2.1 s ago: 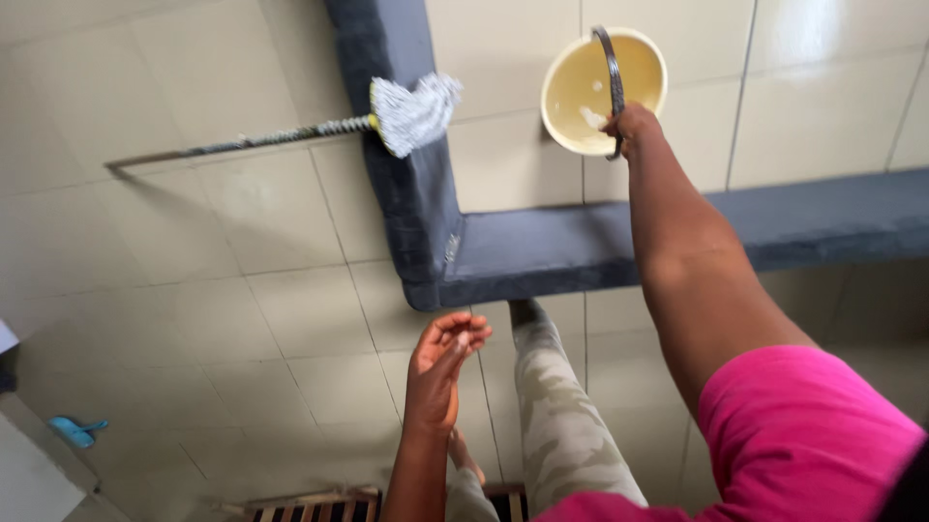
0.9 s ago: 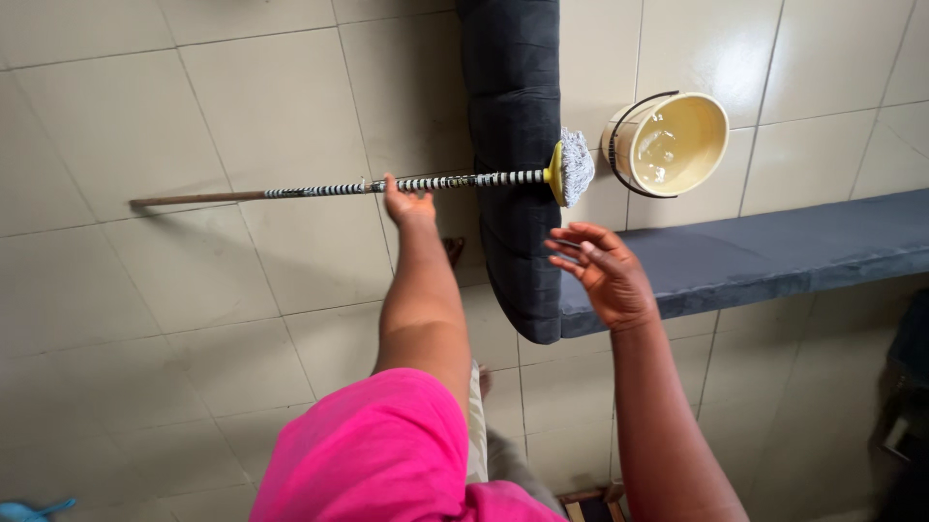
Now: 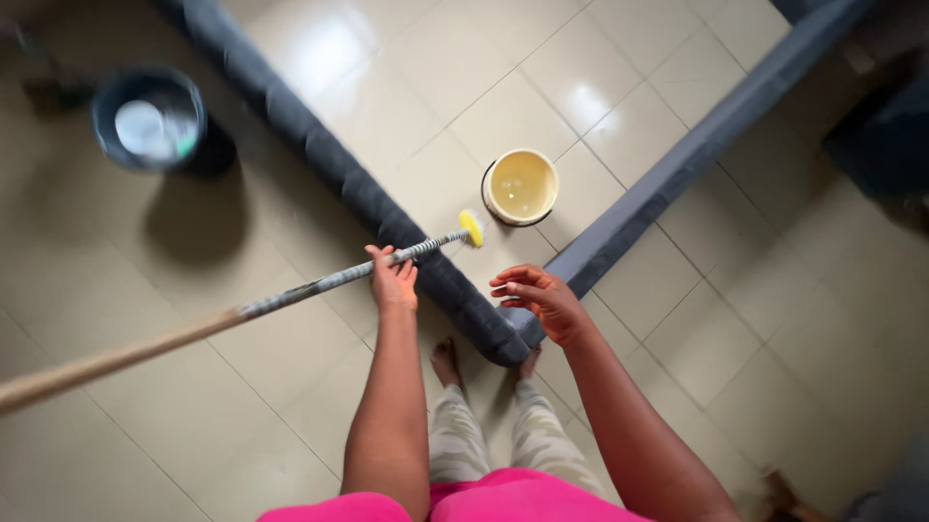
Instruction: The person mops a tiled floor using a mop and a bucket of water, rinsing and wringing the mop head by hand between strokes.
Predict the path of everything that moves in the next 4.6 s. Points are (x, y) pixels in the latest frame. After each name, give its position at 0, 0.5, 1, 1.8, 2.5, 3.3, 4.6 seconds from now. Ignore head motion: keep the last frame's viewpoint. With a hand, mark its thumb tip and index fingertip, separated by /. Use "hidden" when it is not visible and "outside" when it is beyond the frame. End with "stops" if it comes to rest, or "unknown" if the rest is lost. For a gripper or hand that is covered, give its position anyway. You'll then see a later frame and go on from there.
string mop with striped wooden handle: (356, 273) (570, 161) (679, 206) (673, 210) (557, 139) (624, 151) (510, 90)
left hand: (370, 250)/(392, 249) (560, 210)/(548, 209) (650, 190)/(624, 180) (559, 208)/(541, 188) (440, 196)/(440, 193) (453, 191)/(452, 190) (327, 54)/(344, 65)
right hand: (511, 286)/(503, 278) (640, 217)/(667, 143) (732, 221)/(716, 207) (693, 166)/(685, 164) (629, 148)/(640, 137) (809, 43)/(810, 43) (569, 99)/(575, 97)

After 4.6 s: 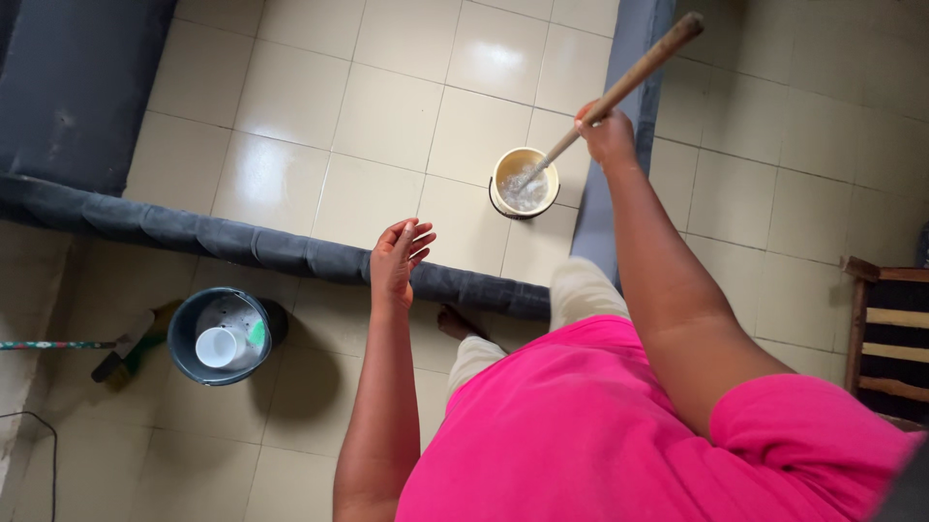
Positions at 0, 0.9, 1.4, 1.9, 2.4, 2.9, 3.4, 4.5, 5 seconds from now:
string mop with striped wooden handle: (549, 160) (582, 117) (611, 79) (619, 40) (619, 56) (584, 132) (583, 162) (451, 88) (461, 84)
cream bucket with black handle: (524, 183) (524, 183) (524, 183) (524, 183) (524, 183) (524, 183) (525, 179) (382, 134) (371, 112)
left hand: (409, 225)/(416, 221) (408, 197)/(410, 197) (487, 42)/(485, 45) outside (516, 56)/(515, 59) (487, 158)/(483, 162) (503, 172)/(502, 171) (361, 152)/(358, 156) (422, 105)/(427, 109)
right hand: (576, 125)/(580, 121) (654, 5)/(692, 2) (616, 59)/(624, 62) outside (683, 26)/(683, 41) (581, 126)/(581, 129) (564, 155)/(559, 159) (446, 82)/(445, 87) (433, 57)/(430, 72)

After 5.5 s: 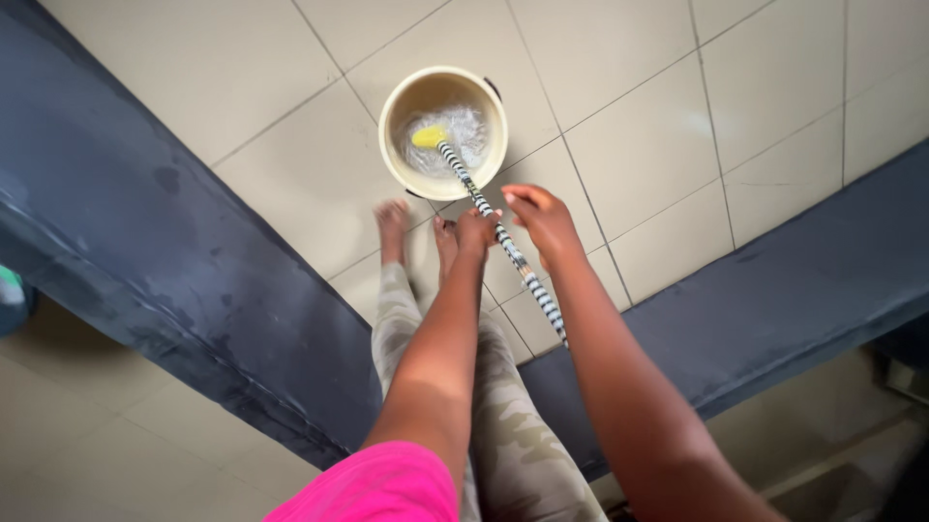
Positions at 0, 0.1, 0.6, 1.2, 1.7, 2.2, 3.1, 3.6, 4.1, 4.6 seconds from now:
string mop with striped wooden handle: (523, 265) (536, 290) (562, 321) (552, 325) (531, 349) (537, 351) (504, 301) (538, 360) (524, 360) (545, 363)
left hand: (501, 214)/(490, 217) (512, 222)/(496, 222) (444, 212)/(443, 206) (415, 170)/(447, 166) (444, 149)/(464, 150) (437, 162)/(461, 161) (424, 167)/(472, 149) (495, 163)/(502, 165) (468, 161)/(478, 159) (464, 165)/(474, 162)
right hand: (511, 201)/(507, 195) (485, 190)/(487, 181) (473, 182)/(473, 143) (472, 177)/(474, 133) (506, 191)/(500, 201) (448, 127)/(448, 121) (497, 97)/(472, 116) (412, 134)/(451, 145) (406, 123)/(436, 136) (407, 131)/(437, 138)

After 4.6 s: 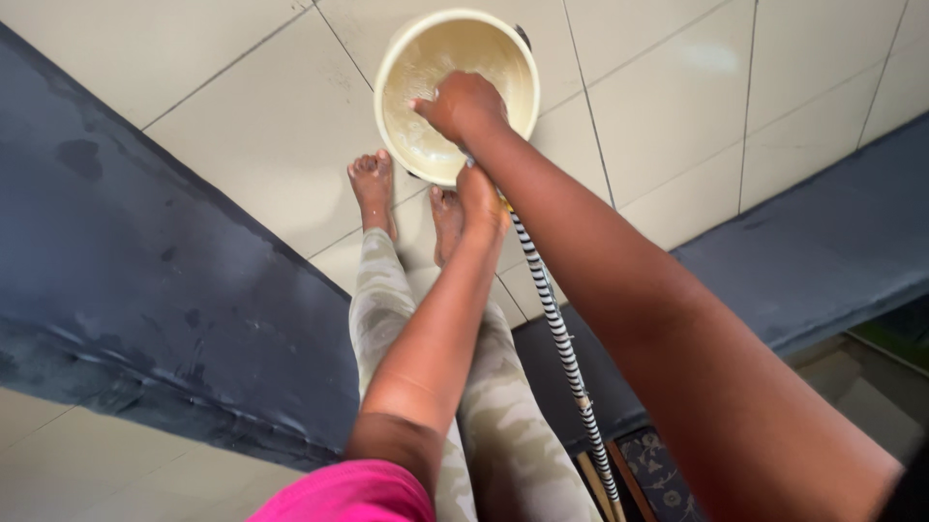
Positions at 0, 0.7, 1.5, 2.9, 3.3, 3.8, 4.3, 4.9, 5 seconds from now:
string mop with striped wooden handle: (579, 394) (591, 337) outside hidden hidden hidden hidden hidden hidden
left hand: (481, 150)/(490, 143) (510, 7)/(500, 12) (891, 148)/(839, 117) outside unknown
right hand: (410, 107)/(447, 113) (588, 390)/(577, 356) outside unknown

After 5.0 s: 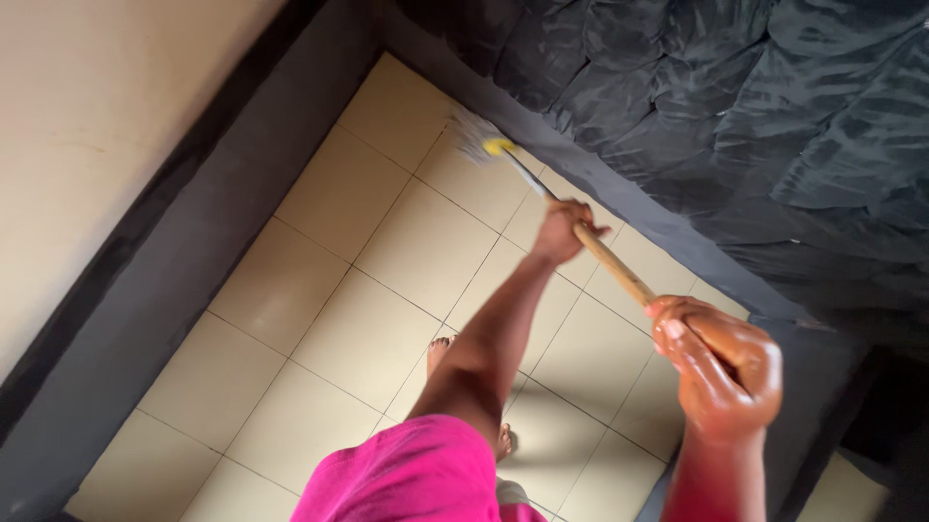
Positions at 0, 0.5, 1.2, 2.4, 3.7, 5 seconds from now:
string mop with striped wooden handle: (537, 186) (461, 211) (676, 334) (515, 412) (566, 433) outside
left hand: (602, 224)/(589, 226) (512, 251)/(505, 234) (660, 360)/(668, 343) (574, 389)/(547, 383) (634, 425)/(605, 416) outside
right hand: (680, 322)/(679, 352) (642, 389)/(636, 404) outside outside outside outside

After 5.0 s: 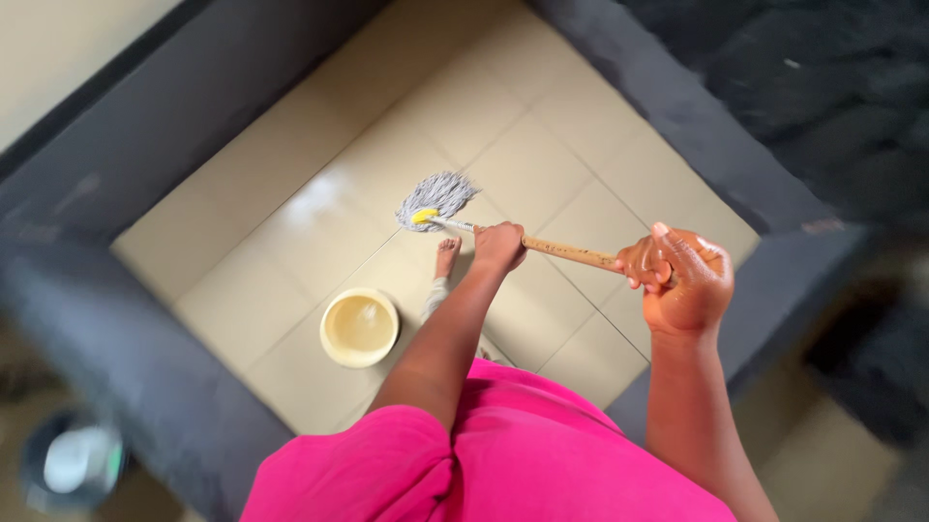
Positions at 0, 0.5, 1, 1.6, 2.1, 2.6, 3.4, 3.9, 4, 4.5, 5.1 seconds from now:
string mop with striped wooden handle: (467, 228) (342, 357) (350, 473) (343, 513) outside outside (463, 499) (499, 509) (510, 497) (618, 247) (682, 168)
left hand: (520, 246)/(517, 244) (473, 296)/(447, 302) (521, 423)/(487, 423) (457, 412)/(440, 415) (514, 482)/(490, 481) (564, 472)/(546, 476) (509, 395)/(484, 388) (520, 403)/(514, 405) (526, 399)/(523, 400) (658, 268)/(647, 266) (667, 231)/(664, 230)
right hand: (666, 231)/(670, 277) (685, 348)/(695, 385) outside outside outside outside outside outside outside outside (829, 267)/(804, 287)

